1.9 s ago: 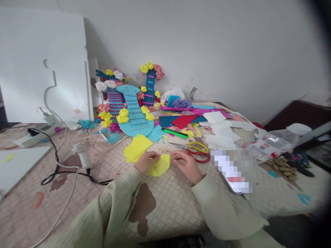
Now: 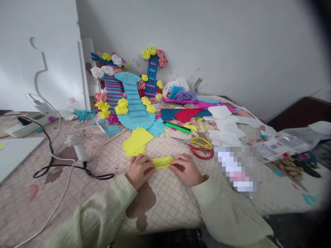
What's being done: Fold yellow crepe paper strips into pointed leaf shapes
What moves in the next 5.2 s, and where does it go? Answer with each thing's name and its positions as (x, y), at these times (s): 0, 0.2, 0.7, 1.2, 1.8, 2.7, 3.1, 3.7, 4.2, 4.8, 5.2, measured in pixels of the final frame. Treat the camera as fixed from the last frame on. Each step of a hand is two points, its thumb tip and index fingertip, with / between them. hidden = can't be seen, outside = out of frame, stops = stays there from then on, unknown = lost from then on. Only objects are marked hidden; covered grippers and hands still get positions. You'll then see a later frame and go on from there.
left hand: (155, 169)/(155, 169) (155, 169)/(155, 169) (155, 168)/(153, 169) (155, 166)/(153, 169) (155, 166)/(152, 169) (152, 167)/(149, 167) (152, 167)/(149, 167) (152, 168)/(162, 162) (157, 166)/(162, 162) (156, 163)/(159, 162) (154, 163)/(159, 159)
right hand: (171, 167)/(171, 166) (171, 166)/(171, 166) (170, 165)/(172, 166) (170, 164)/(172, 167) (170, 163)/(172, 167) (170, 166)/(165, 166) (170, 168)/(164, 172) (176, 168)/(171, 168) (168, 164)/(164, 163) (165, 159)/(164, 158) (164, 161)/(164, 158)

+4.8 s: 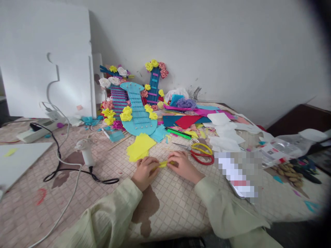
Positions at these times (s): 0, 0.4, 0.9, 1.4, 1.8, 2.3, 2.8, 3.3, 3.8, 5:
yellow crepe paper piece: (163, 165) (163, 166) (162, 168) (161, 167) (160, 169) (161, 166) (164, 168) (163, 163) (161, 158) (162, 149)
green utility knife: (178, 134) (178, 134) (178, 134) (178, 134) (178, 134) (178, 134) (178, 134) (178, 134) (176, 129) (168, 146)
left hand: (159, 168)/(162, 167) (157, 168)/(162, 164) (160, 170)/(161, 168) (160, 170)/(160, 169) (157, 173)/(158, 175) (154, 172)/(154, 178) (157, 170)/(159, 167) (156, 170)/(160, 169) (156, 162)/(160, 163) (160, 148)/(161, 152)
right hand: (168, 164)/(167, 163) (167, 166)/(167, 163) (166, 169)/(165, 168) (169, 166)/(167, 166) (169, 169)/(166, 168) (172, 164)/(169, 162) (171, 164)/(170, 163) (184, 137)/(182, 136) (180, 133)/(180, 130) (171, 152)/(172, 149)

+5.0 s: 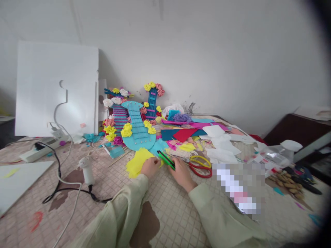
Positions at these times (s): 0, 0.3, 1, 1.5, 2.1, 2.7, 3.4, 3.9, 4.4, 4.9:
green utility knife: (167, 161) (166, 161) (162, 155) stops
yellow crepe paper piece: hidden hidden (140, 163) (139, 162) (156, 160) (158, 171) (161, 171) (162, 163) (163, 174) (164, 177)
right hand: (170, 166)/(171, 163) (169, 167)/(170, 161) (174, 163)/(174, 158) (176, 162)/(174, 159) (173, 164)/(175, 150) (171, 168)/(168, 168) (170, 163)/(169, 161) (166, 154)/(166, 149) (167, 161)/(166, 156) (166, 162)/(165, 157)

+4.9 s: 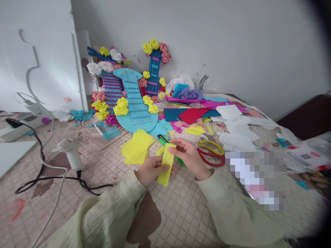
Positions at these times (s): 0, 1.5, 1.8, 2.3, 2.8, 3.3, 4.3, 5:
yellow crepe paper piece: (167, 165) (166, 166) (164, 165) (164, 166) (164, 168) (164, 168) (166, 152) (166, 151)
left hand: (172, 167)/(172, 164) (169, 161)/(171, 163) (168, 159)/(167, 156) (167, 159)/(165, 153) (166, 158)/(163, 160) (165, 157)/(163, 157) (168, 160)/(166, 162) (167, 159)/(167, 163)
right hand: (171, 149)/(170, 143) (172, 148)/(169, 149) (169, 151)/(167, 153) (168, 154)/(167, 156) (168, 154)/(167, 157) (166, 157)/(165, 161) (171, 149)/(168, 152) (171, 148)/(169, 151)

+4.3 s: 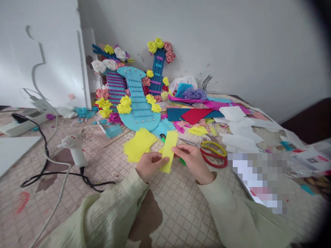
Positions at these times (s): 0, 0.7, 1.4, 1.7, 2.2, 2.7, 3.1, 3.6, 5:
yellow crepe paper piece: (169, 152) (169, 151) (168, 149) (168, 149) (166, 147) (165, 146) (164, 145) (160, 149) (148, 159)
left hand: (171, 159)/(169, 162) (170, 158)/(170, 162) (168, 156)/(167, 158) (168, 156)/(167, 157) (167, 154)/(166, 155) (165, 153)/(165, 153) (164, 152)/(164, 155) (167, 154)/(165, 156) (145, 138)/(144, 139)
right hand: (174, 149)/(171, 152) (174, 148)/(172, 150) (173, 150)/(169, 151) (171, 150)/(168, 153) (169, 153)/(167, 156) (167, 155)/(166, 159) (166, 157)/(166, 161) (164, 163)/(164, 166) (160, 172)/(160, 177)

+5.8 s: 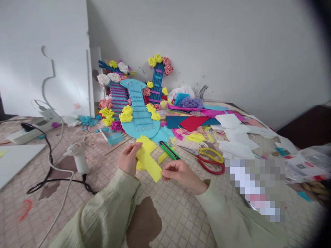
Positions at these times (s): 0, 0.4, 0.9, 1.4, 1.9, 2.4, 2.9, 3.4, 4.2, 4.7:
yellow crepe paper piece: (149, 164) (149, 163) (152, 161) (161, 164) (160, 183) (163, 179) (164, 183) (163, 184) (162, 184) (160, 185)
left hand: (142, 144)/(141, 145) (141, 144)/(140, 144) (141, 145)/(140, 144) (165, 170)/(166, 158) (166, 164)/(166, 170) (166, 166)/(166, 167) (165, 164)/(164, 170) (166, 164)/(165, 166) (168, 168)/(165, 167) (168, 167)/(167, 172)
right hand: (161, 173)/(163, 177) (162, 172)/(164, 177) (161, 171)/(163, 174) (172, 162)/(175, 169) (173, 166)/(174, 169) (171, 162)/(173, 165) (170, 165)/(166, 162) (169, 163)/(165, 161) stops

